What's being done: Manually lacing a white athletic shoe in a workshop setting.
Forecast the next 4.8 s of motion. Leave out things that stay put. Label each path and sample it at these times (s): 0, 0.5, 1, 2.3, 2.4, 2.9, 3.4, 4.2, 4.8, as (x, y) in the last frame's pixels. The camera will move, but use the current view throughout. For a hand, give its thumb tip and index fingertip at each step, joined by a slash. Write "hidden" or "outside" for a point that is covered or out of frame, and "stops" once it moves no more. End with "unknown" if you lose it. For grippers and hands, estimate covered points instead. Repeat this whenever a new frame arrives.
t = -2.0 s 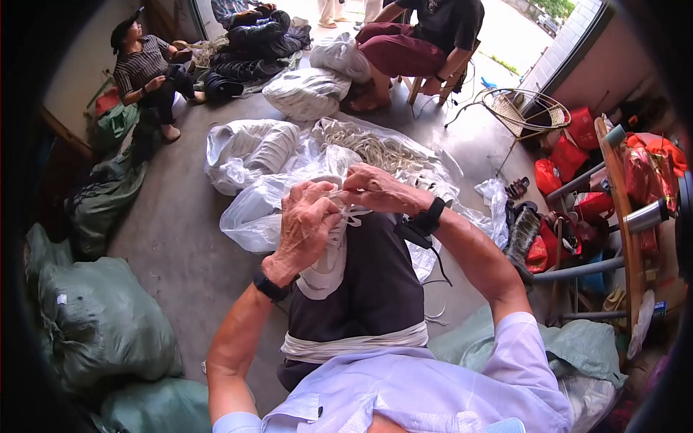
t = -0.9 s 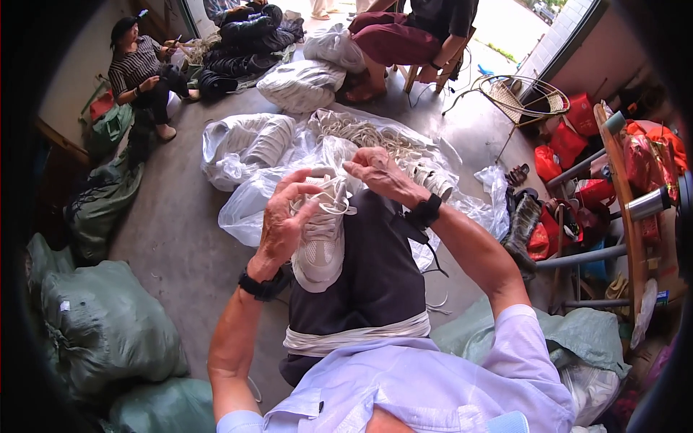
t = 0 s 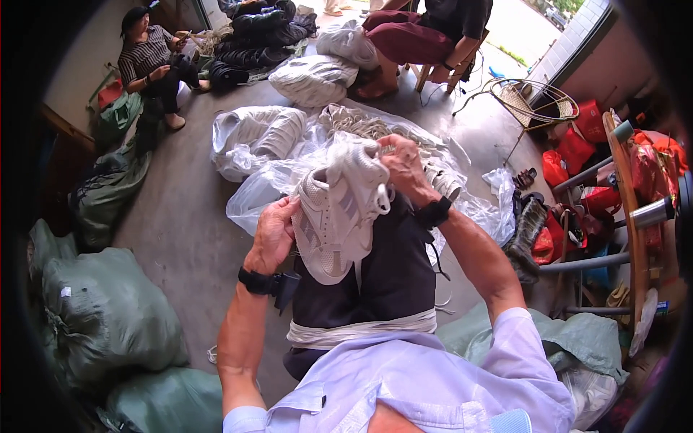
white laced sneaker: (358, 195) (364, 190) (324, 243) (351, 155) stops
white unlaced sneaker: (317, 229) (299, 215) (261, 166) (316, 227) (325, 223) (325, 224) (314, 233) (313, 222) (313, 222)
flat white shoelace: hidden hidden hidden hidden hidden hidden (371, 326) (390, 260) (395, 229)
left hand: (296, 198)/(308, 196) (259, 199)/(273, 186) (196, 190)/(209, 163) (325, 238)/(306, 191) (331, 235)/(314, 183) (319, 228)/(304, 176) (327, 250)/(308, 208) (357, 280)/(365, 290) (237, 292)/(243, 308)
right hand: (373, 156)/(375, 148) (392, 152)/(391, 152) (339, 187)/(342, 183) (372, 161)/(371, 138) (406, 167)/(406, 156) (406, 313)/(412, 306) (391, 326)/(396, 322) (423, 241)/(424, 244) (542, 173)/(541, 177)

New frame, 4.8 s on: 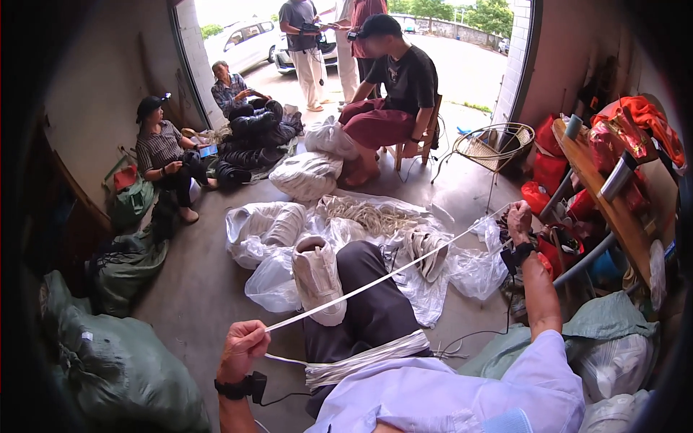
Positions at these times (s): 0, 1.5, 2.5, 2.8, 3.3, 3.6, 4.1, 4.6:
flat white shoelace: (384, 277) (347, 312) (331, 290) (329, 287) (330, 290) (326, 292) (339, 286) (331, 289)
left hand: (262, 327)/(266, 341) (342, 312)/(344, 318) (306, 262)/(303, 252) (318, 289)/(292, 262) (320, 292)/(295, 263) (320, 294)/(295, 263) (325, 290)/(302, 259) (253, 317)/(230, 312)
right hand: (511, 203)/(512, 207) (355, 313)/(358, 312) (340, 291)/(341, 287) (337, 286)/(337, 283) (337, 288)/(342, 285) (335, 288)/(340, 285) (342, 284)/(346, 281) (341, 288)/(340, 284)

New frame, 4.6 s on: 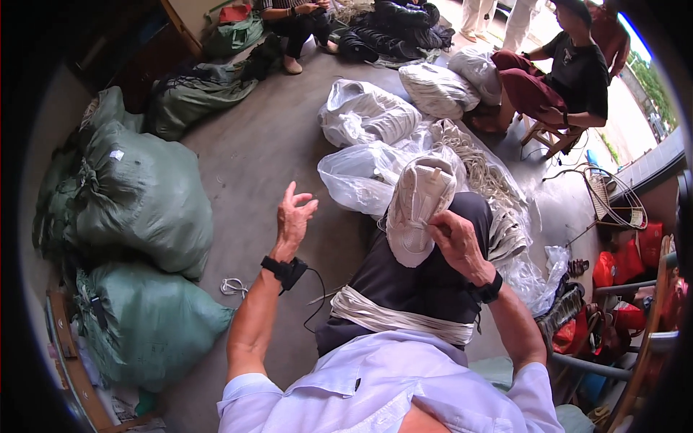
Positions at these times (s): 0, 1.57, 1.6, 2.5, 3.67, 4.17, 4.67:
white unlaced sneaker: (418, 209) (411, 206) (412, 206) (411, 198) stops
flat white shoelace: (422, 225) (410, 221) (410, 221) (410, 214) stops
left hand: (316, 202)/(292, 183) (291, 195)/(283, 181) (303, 196)/(295, 180) (401, 232)/(390, 178) unknown
right hand: (433, 231)/(435, 226) (415, 230)/(419, 225) (415, 230)/(419, 225) (410, 226)/(416, 221) stops

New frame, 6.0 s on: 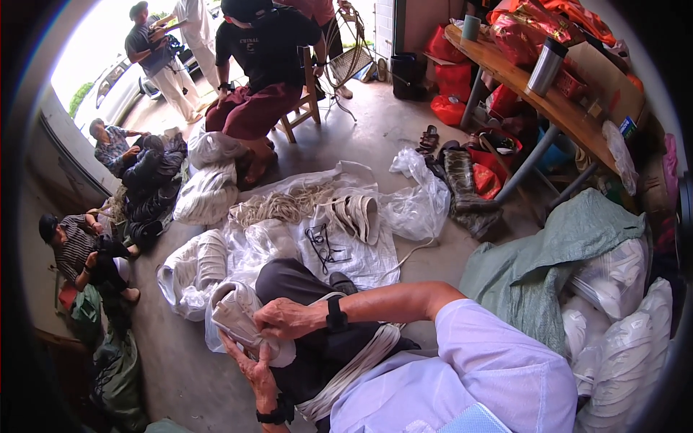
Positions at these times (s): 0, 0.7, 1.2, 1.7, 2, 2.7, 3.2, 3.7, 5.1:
right hand: (266, 335)/(264, 328) (266, 332)/(264, 326) (267, 336)/(265, 329) (269, 335)/(267, 327) (268, 336)/(265, 329) (266, 335)/(264, 329) (266, 336)/(263, 329) (267, 335)/(264, 330) (272, 324)/(275, 316)

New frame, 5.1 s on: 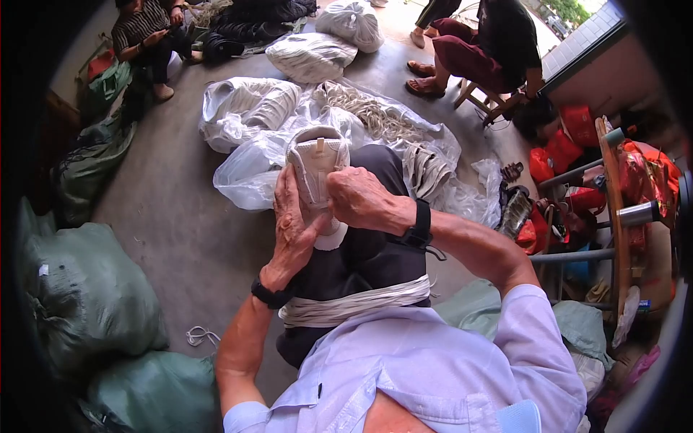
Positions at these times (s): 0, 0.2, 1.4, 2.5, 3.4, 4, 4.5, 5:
left hand: (329, 215)/(289, 167) (327, 217)/(289, 167) (326, 218)/(288, 168) (325, 220)/(289, 166) (326, 219)/(289, 165) (299, 202)/(284, 166) stops

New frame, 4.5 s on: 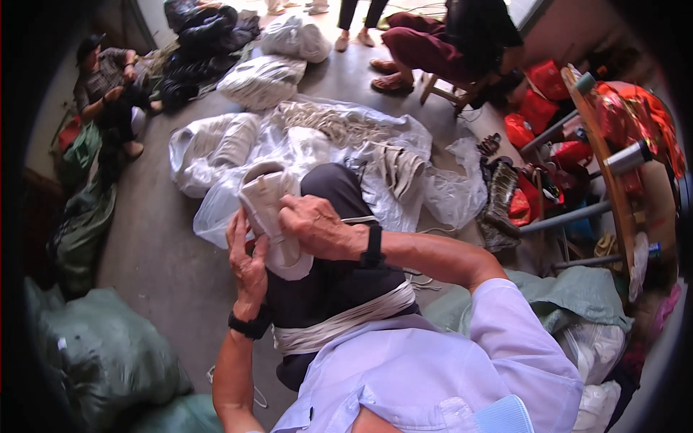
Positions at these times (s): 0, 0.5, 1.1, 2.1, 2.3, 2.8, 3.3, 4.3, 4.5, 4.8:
flat white shoelace: (279, 236) (286, 236) (285, 235) (284, 233) (284, 230) (280, 230) (271, 235) (263, 224) (255, 229) (238, 242)
left hand: (264, 238)/(245, 208) (270, 238)/(247, 208) (270, 235)/(249, 207) (271, 236)/(248, 205) (271, 237)/(260, 212) (272, 233)/(270, 231) (243, 246)/(243, 244) (220, 228)/(226, 221) (196, 238)/(200, 233) (112, 310)/(112, 302)
right hand: (295, 231)/(293, 222) (297, 230)/(295, 223) (300, 235)/(296, 228) (292, 231)/(286, 226) (299, 231)/(292, 226) (295, 230)/(290, 223) (295, 234)/(290, 226) (294, 220)/(291, 213) (299, 219)/(297, 214) (371, 214)/(371, 211)

